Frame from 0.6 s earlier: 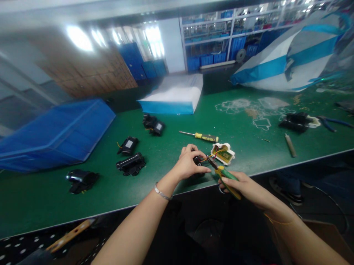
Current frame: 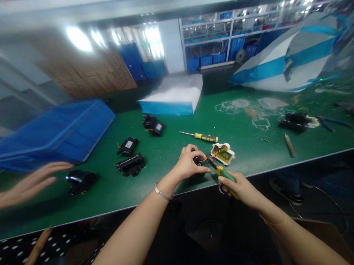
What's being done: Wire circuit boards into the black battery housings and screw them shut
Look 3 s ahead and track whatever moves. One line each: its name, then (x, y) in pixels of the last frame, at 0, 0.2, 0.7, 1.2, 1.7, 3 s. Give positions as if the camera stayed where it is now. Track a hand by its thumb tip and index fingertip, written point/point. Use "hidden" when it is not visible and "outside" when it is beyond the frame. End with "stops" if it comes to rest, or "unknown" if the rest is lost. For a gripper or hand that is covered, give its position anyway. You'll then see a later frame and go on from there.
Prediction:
yellow and green cutting pliers: (221, 172) (220, 172) (254, 146) (260, 151) stops
black battery housing: (197, 162) (198, 162) (198, 161) (197, 159) (185, 164) (189, 157)
circuit board in white casing: (223, 154) (223, 154) (223, 154) (222, 153) (253, 148) (238, 159)
left hand: (210, 172)/(206, 159) (210, 172)/(206, 160) (210, 172)/(203, 159) (209, 170)/(201, 149) (188, 172)/(188, 157) (185, 160)/(194, 149)
right hand: (220, 178)/(222, 185) (219, 178)/(221, 185) (249, 154)/(254, 144) (224, 157)/(229, 138) (249, 151)/(252, 143) (197, 163)/(198, 163)

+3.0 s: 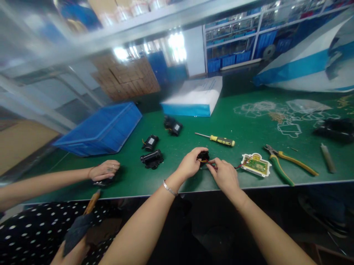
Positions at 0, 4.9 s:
right hand: (210, 164)/(212, 164) (218, 153)/(223, 163)

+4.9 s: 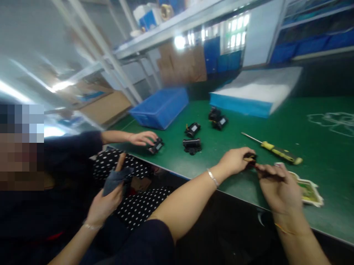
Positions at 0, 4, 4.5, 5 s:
black battery housing: (250, 160) hidden (221, 141) (221, 141)
left hand: (254, 161)/(257, 154) (246, 155)/(254, 143) (272, 162)/(277, 150) (317, 191)/(323, 164)
right hand: (282, 165)/(285, 180) outside unknown

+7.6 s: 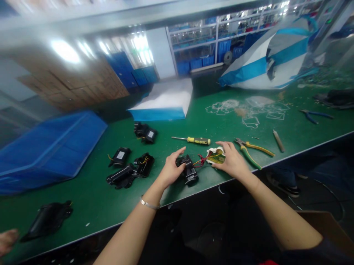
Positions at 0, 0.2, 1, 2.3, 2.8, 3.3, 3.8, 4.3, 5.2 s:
yellow and green cutting pliers: (249, 149) (249, 149) (245, 147) hidden (213, 177) (212, 178) (211, 180) (242, 150) (249, 151)
black battery housing: (188, 170) (191, 172) (193, 166) (194, 168) (194, 170) (193, 169) (194, 169) (193, 168) (178, 167)
circuit board in white casing: (216, 156) (216, 156) (217, 158) (217, 158) (217, 158) (217, 158) (217, 158) (217, 158) (236, 150)
left hand: (185, 164)/(188, 152) (184, 167)/(197, 159) (206, 176)/(198, 164) (202, 177)/(201, 165) (201, 176)/(201, 166) (201, 177)/(201, 166) (201, 177)/(200, 168) (201, 178)/(199, 158) (181, 175)/(183, 158)
right hand: (214, 163)/(216, 145) (215, 164)/(215, 147) (247, 151)/(252, 142) unknown

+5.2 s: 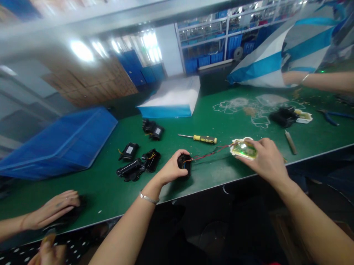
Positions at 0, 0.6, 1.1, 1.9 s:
circuit board in white casing: (243, 149) (236, 156) stops
left hand: (186, 172)/(189, 155) (183, 172)/(188, 153) (186, 169)/(192, 157) (191, 158)/(194, 156)
right hand: (238, 158)/(244, 142) (228, 162)/(231, 147) (193, 161)/(195, 160) (196, 167)/(198, 171)

